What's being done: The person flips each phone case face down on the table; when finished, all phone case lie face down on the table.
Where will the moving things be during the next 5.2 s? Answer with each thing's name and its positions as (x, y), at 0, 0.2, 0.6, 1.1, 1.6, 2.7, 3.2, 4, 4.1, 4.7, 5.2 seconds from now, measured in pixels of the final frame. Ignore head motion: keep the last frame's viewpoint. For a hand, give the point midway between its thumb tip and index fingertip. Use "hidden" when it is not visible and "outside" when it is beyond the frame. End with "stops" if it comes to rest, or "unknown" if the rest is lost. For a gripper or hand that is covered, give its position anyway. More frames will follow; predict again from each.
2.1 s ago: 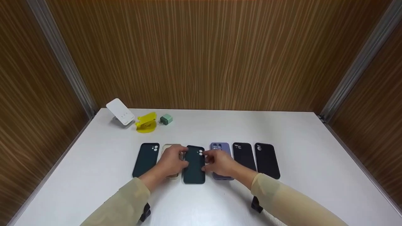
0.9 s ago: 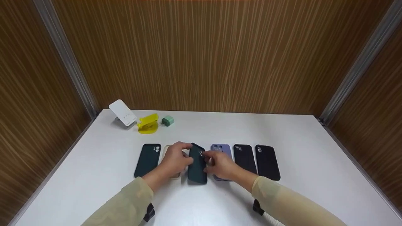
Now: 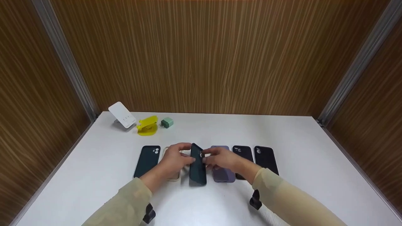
dark green phone case: (198, 164) (199, 164) (202, 164) (205, 163) (206, 163) (205, 157) (202, 155) (200, 156) (200, 157) stops
left hand: (197, 150) (199, 150) (203, 151) (207, 155) (207, 157) (204, 152) (198, 148) (196, 147) stops
right hand: (206, 155) (207, 154) (208, 151) (207, 151) (207, 151) (213, 144) (213, 145) (213, 145) (213, 145) (213, 148) (212, 150)

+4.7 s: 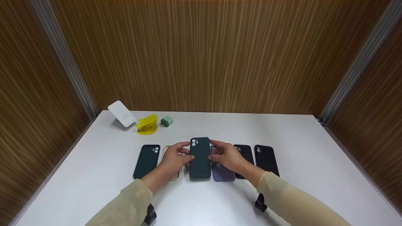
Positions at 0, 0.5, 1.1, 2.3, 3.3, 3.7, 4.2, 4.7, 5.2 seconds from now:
left hand: (195, 148) (194, 148) (195, 150) (195, 152) (192, 148) (178, 144) (168, 148) (168, 151) (169, 153)
right hand: (213, 147) (211, 149) (211, 152) (210, 155) (210, 155) (205, 149) (187, 150) (183, 154) (181, 157)

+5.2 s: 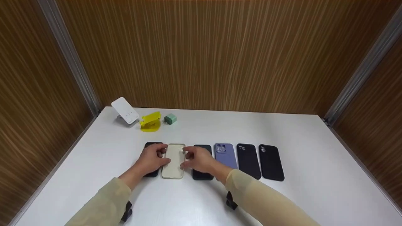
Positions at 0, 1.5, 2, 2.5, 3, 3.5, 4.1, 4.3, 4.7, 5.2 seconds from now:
cream phone case: (173, 161) (175, 159) (176, 157) (177, 157) (177, 157) (178, 156) (183, 156) (185, 156) stops
left hand: (172, 151) (173, 144) (176, 142) (177, 141) (177, 142) (181, 142) (188, 145) (188, 147) stops
right hand: (185, 156) (187, 162) (188, 163) (185, 157) (187, 150) (188, 145) (189, 141) stops

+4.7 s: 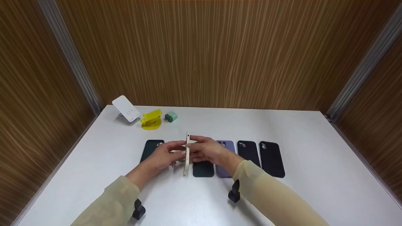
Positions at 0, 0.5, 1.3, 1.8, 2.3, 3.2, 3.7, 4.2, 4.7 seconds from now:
cream phone case: (187, 154) (187, 154) (186, 148) (183, 148) (180, 149) (179, 153) (180, 156) stops
left hand: (190, 146) (191, 146) (187, 143) (185, 143) (179, 141) (175, 143) stops
right hand: (191, 139) (191, 139) (192, 136) (193, 137) (193, 139) (192, 142) (192, 147) stops

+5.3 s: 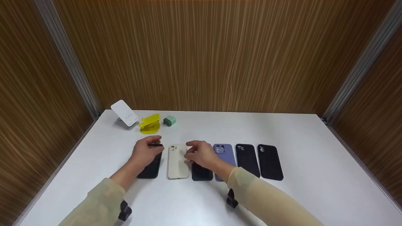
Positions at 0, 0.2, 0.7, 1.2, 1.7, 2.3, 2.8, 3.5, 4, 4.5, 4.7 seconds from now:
left hand: (165, 141) (157, 141) (143, 146) (145, 152) (146, 152) (146, 153) (145, 153) (147, 150) (150, 143) stops
right hand: (189, 149) (186, 147) (172, 146) (166, 148) (164, 153) (163, 157) (161, 157) (162, 158) (163, 160) (162, 156) (162, 155)

